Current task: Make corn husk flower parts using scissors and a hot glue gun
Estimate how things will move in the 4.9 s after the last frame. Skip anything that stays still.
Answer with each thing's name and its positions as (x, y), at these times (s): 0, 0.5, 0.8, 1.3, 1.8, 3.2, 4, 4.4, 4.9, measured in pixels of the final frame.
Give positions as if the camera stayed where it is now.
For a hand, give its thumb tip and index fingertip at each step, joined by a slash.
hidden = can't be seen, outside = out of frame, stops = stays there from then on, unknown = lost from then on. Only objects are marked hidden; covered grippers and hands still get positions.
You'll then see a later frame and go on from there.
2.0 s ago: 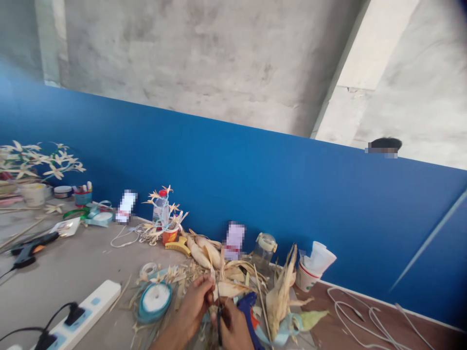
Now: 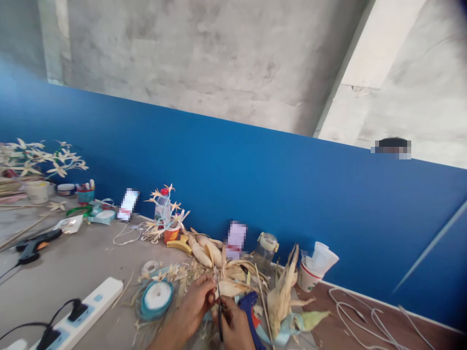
black-handled scissors: (220, 307) (228, 298) (231, 296) (227, 305) (227, 301) (231, 290) stops
small corn husk flower piece: (215, 279) (213, 276) (213, 274) (217, 277) (210, 275) (210, 272) (211, 275) (222, 288) (210, 272)
left hand: (219, 281)/(214, 290) (217, 279)/(213, 284) (216, 275)/(213, 283) (218, 278)/(216, 277) (211, 275)/(211, 281) (210, 277)/(209, 279) (216, 275)/(213, 280) (226, 288)/(224, 294) (213, 274)/(209, 278)
right hand: (215, 309)/(210, 306) (224, 299)/(223, 294) (230, 305)/(229, 294) (237, 308)/(233, 300) (238, 303)/(233, 301) (217, 333)/(214, 338) (229, 302)/(228, 307) (225, 300)/(228, 307) (232, 291)/(235, 301)

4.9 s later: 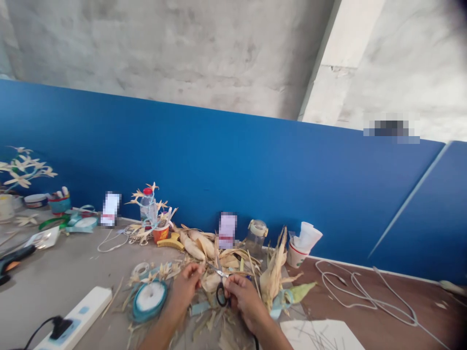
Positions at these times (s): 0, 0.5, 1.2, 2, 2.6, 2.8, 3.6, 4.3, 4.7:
small corn husk flower piece: (202, 266) (213, 275) (219, 281) (219, 281) (214, 276) (209, 271) (217, 279) stops
left hand: (205, 267)/(202, 272) (216, 275)/(214, 282) (222, 284)/(218, 292) (218, 284)/(214, 290) (217, 277)/(213, 282) (213, 273)/(208, 275) unknown
right hand: (224, 281)/(229, 289) (220, 284)/(226, 292) (223, 288)/(225, 292) (222, 284)/(223, 284) (227, 275)/(229, 283) (217, 291)/(217, 297) (213, 286)/(217, 297) stops

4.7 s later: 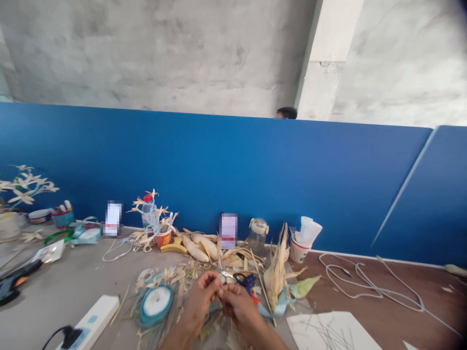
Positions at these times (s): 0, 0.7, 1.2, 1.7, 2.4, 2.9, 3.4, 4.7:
black-handled scissors: (228, 277) (228, 277) (228, 277) (228, 277) (228, 277) (228, 277) (228, 277) (223, 289)
small corn husk flower piece: (221, 280) (222, 280) (219, 278) (222, 278) (221, 278) (223, 282) (215, 277) (201, 265)
left hand: (221, 278)/(219, 283) (222, 278)/(220, 284) (217, 274)/(216, 279) (224, 278)/(223, 284) (224, 278)/(223, 285) (225, 281)/(224, 288) (216, 273)/(214, 279) (201, 264)/(201, 268)
right hand: (218, 289)/(222, 298) (222, 283)/(227, 292) (222, 282)/(222, 281) (226, 277)/(225, 288) (228, 275)/(230, 288) (225, 279)/(227, 290) (237, 274)/(235, 274) (216, 288)/(215, 285)

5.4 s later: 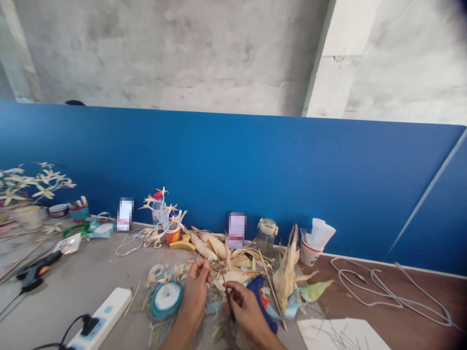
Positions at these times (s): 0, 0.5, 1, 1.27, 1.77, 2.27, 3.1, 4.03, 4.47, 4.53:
black-handled scissors: (228, 295) (224, 295) (226, 294) (226, 294) (232, 287) (230, 292) (234, 288) stops
small corn husk flower piece: (208, 262) (210, 263) (212, 264) (212, 264) (213, 265) (217, 266) (229, 277) (231, 279) (229, 274) (230, 275)
left hand: (209, 261)/(209, 267) (210, 261)/(209, 267) (213, 264)/(212, 266) (213, 264)/(212, 266) (215, 264)/(212, 268) (218, 266)/(216, 271) (231, 276)/(228, 284) (234, 279)/(232, 282) unknown
right hand: (225, 298)/(220, 290) (225, 305)/(217, 294) (223, 297)/(218, 292) (222, 295)/(218, 296) (232, 293)/(225, 288) (235, 303)/(233, 283) (237, 282)/(235, 289) (232, 279)/(234, 288) (235, 277)/(237, 285) (237, 277)/(236, 282)

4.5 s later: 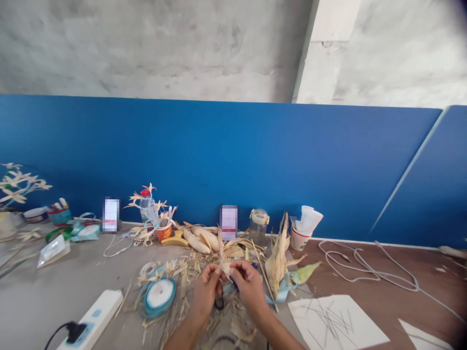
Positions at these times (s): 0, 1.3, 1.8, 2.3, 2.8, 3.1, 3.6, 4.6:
small corn husk flower piece: (223, 267) (226, 270) (226, 269) (207, 261) (197, 252) (197, 254) (196, 253) (192, 252)
right hand: (229, 269)/(229, 273) (233, 272)/(229, 277) (233, 272)/(229, 272) (235, 270)/(231, 264) (224, 293)/(215, 293) (220, 308)/(214, 309) (207, 319)/(205, 316) (214, 319)/(211, 318)

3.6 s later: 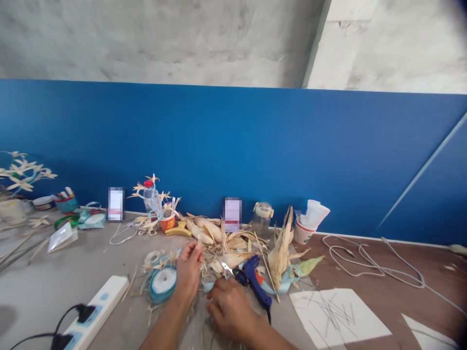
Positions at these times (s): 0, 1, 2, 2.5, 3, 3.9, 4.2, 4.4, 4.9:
right hand: (210, 306)/(207, 303) (216, 306)/(213, 305) (203, 317)/(198, 306) (197, 334)/(200, 324) unknown

